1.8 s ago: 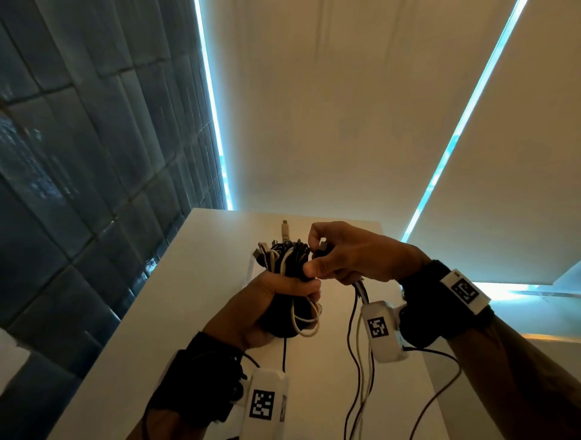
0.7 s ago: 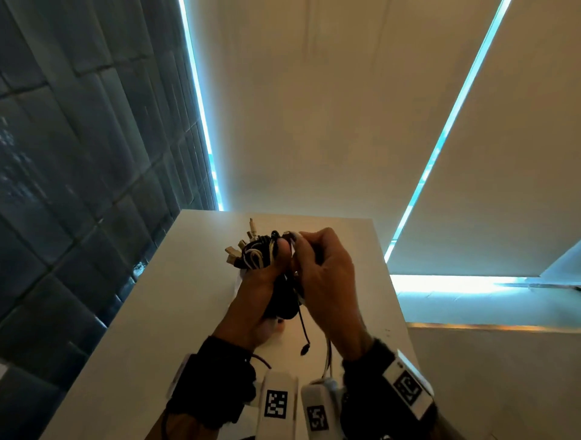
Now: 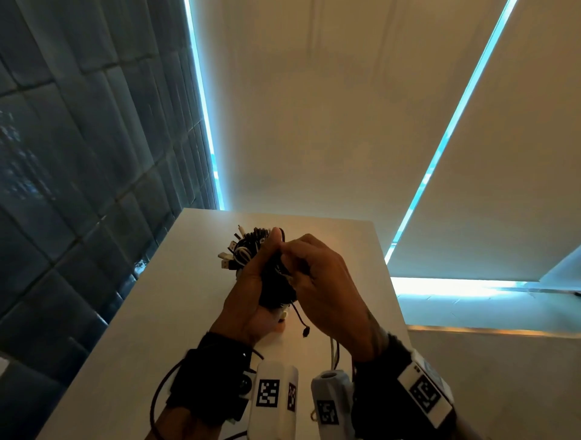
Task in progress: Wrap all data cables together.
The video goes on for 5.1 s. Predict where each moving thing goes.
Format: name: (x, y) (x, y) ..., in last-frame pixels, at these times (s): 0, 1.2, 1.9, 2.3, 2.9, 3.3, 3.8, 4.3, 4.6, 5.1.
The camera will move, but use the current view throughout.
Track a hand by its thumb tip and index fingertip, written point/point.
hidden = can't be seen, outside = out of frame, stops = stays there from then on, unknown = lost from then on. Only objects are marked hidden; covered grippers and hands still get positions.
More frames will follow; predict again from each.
bundle of black and white data cables: (266, 267) (226, 249) (264, 275) (269, 276) (257, 286) (260, 285) (244, 268) (233, 266) (231, 265) (262, 287)
left hand: (279, 238)/(292, 239) (253, 243)/(247, 230) (288, 287)/(293, 275) (300, 293)/(305, 273) (277, 308)/(283, 292) (289, 290)/(286, 286) (264, 254)/(280, 254) (266, 263)/(257, 267) (257, 255)/(253, 257) (284, 294)/(292, 266)
right hand: (289, 260)/(275, 263) (302, 279)/(280, 325) (292, 278)/(294, 280) (294, 273)/(284, 251) (315, 214)/(318, 267) (303, 243)/(307, 259) (258, 267)/(255, 279) (263, 276)/(278, 280) (271, 290)/(262, 298) (288, 313)/(282, 317)

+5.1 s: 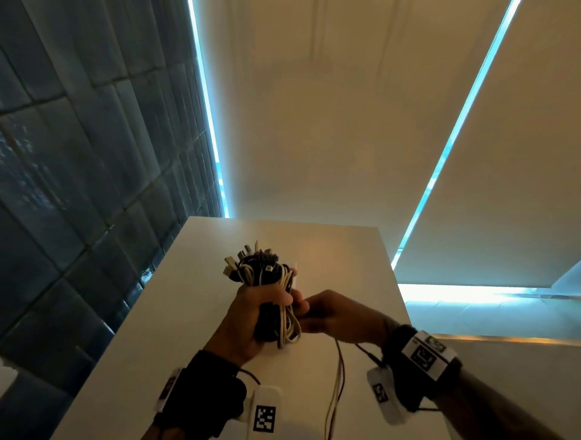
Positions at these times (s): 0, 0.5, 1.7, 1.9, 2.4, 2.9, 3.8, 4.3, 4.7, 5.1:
bundle of black and white data cables: (270, 295) (268, 286) (249, 306) (245, 303) (260, 295) (256, 291) (284, 287) (281, 294) (266, 299) (275, 303)
left hand: (293, 302)/(299, 274) (295, 292)/(301, 272) (279, 323)/(277, 309) (275, 319)/(274, 301) (287, 290)/(292, 278) (281, 273)/(284, 275) (311, 304)/(313, 280) (308, 311)/(310, 284) (290, 314)/(293, 299) (306, 303)/(302, 294)
right hand: (296, 321)/(291, 326) (301, 271)/(305, 253) (339, 264)/(336, 283) (337, 275)/(346, 294) (284, 289)/(277, 287) (286, 306)/(263, 292) (308, 301)/(313, 304) (311, 254)/(310, 250) (332, 242)/(341, 249) (293, 256)/(292, 276)

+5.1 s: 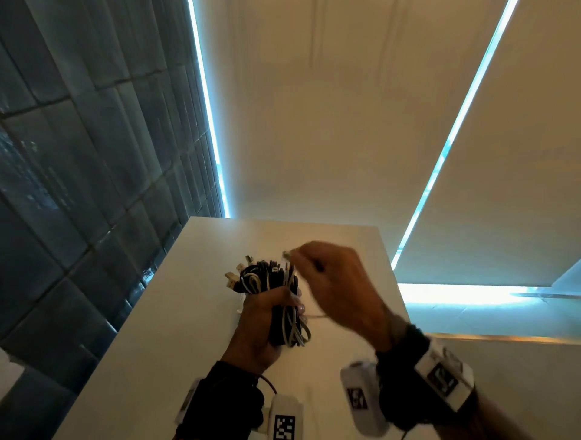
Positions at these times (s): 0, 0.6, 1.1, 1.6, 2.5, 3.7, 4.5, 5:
bundle of black and white data cables: (275, 298) (273, 296) (270, 294) (259, 288) (261, 290) (256, 287) (261, 299) (279, 325)
left hand: (305, 298)/(302, 290) (299, 304)/(306, 275) (290, 277)/(300, 269) (285, 285)/(276, 276) (282, 301)/(289, 279) (279, 295)/(282, 288) (290, 321)/(296, 303) (299, 357)/(306, 337)
right hand: (292, 253)/(291, 272) (287, 276)/(290, 280) (296, 289)/(287, 298) (299, 293)/(303, 307) (304, 296)/(309, 294) (316, 277)/(310, 280) (291, 289)/(289, 268) (259, 319)/(272, 286)

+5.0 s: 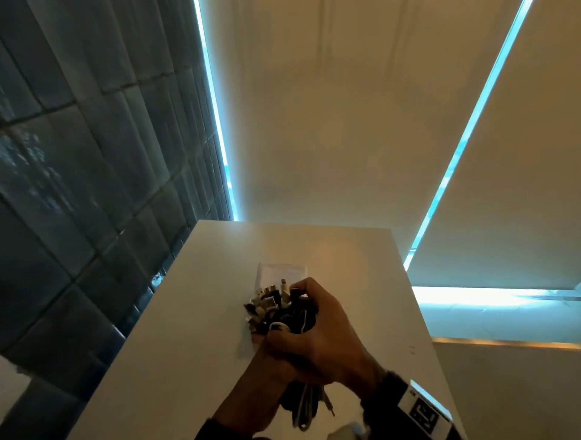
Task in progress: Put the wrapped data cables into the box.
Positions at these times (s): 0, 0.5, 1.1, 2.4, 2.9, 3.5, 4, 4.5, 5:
bundle of black and white data cables: (290, 340) (227, 371) (212, 378) (245, 367) (269, 416) (272, 386) (271, 355) stops
orange box drawer: hidden (274, 338) (271, 349) (273, 361) (259, 348) stops
left hand: (312, 375)/(319, 353) (246, 392)/(245, 367) (225, 399)/(228, 376) (233, 401)/(249, 368) (238, 403)/(247, 392) (261, 381)/(276, 324) (255, 368)/(254, 372) (253, 368)/(256, 361) (258, 371)/(254, 368)
right hand: (269, 334)/(283, 299) (260, 351)/(263, 347) (276, 357)/(274, 353) (264, 382)/(262, 408) (237, 395)/(233, 391) (248, 385)/(247, 386) (264, 347)/(259, 354) (255, 340)/(268, 345) (289, 356)/(292, 360)

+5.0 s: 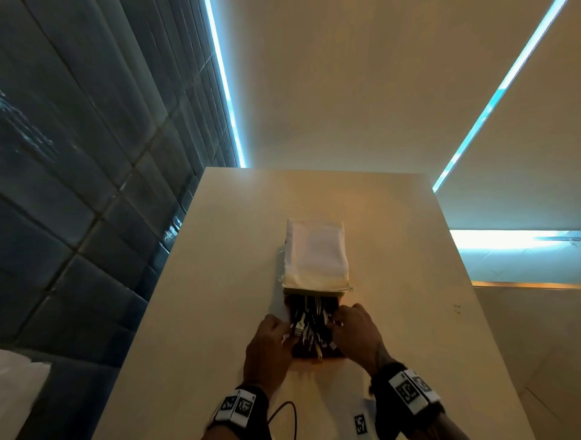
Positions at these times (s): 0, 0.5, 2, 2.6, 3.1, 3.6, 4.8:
bundle of black and white data cables: (313, 326) (315, 326) (314, 325) (316, 326) (313, 325) (314, 325) (312, 314)
orange box drawer: (314, 330) (314, 330) (314, 330) (314, 330) (314, 330) (316, 335) (313, 315)
left hand: (298, 338)/(294, 336) (284, 314)/(289, 314) (309, 356)/(299, 343) (311, 344)/(290, 333) (283, 301)/(288, 327) (305, 335)/(290, 333) (296, 308)/(290, 301)
right hand: (331, 323)/(333, 325) (331, 330)/(337, 341) (324, 338)/(332, 342) (333, 346)/(337, 346) (332, 347)/(331, 344) (332, 344)/(336, 347) (324, 333)/(333, 325)

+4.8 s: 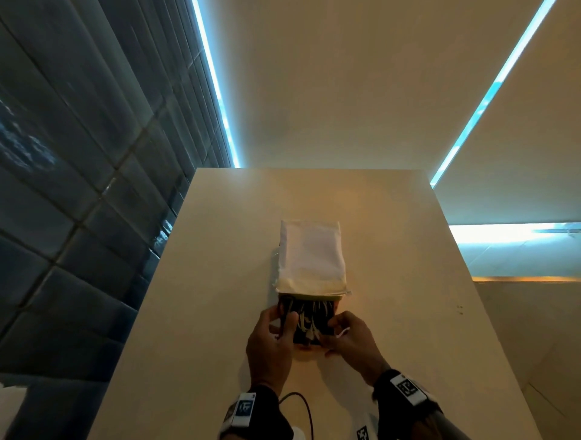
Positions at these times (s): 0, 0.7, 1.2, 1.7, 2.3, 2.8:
left hand: (292, 315)/(285, 307) (303, 316)/(295, 316) (297, 319)/(292, 306) (293, 310)/(284, 318) (311, 330)/(295, 325) (304, 315)/(297, 312)
right hand: (322, 340)/(331, 332) (305, 309)/(318, 324) (315, 305)/(323, 320) (323, 334)/(332, 329) (316, 332)/(327, 328) (318, 318)/(327, 320)

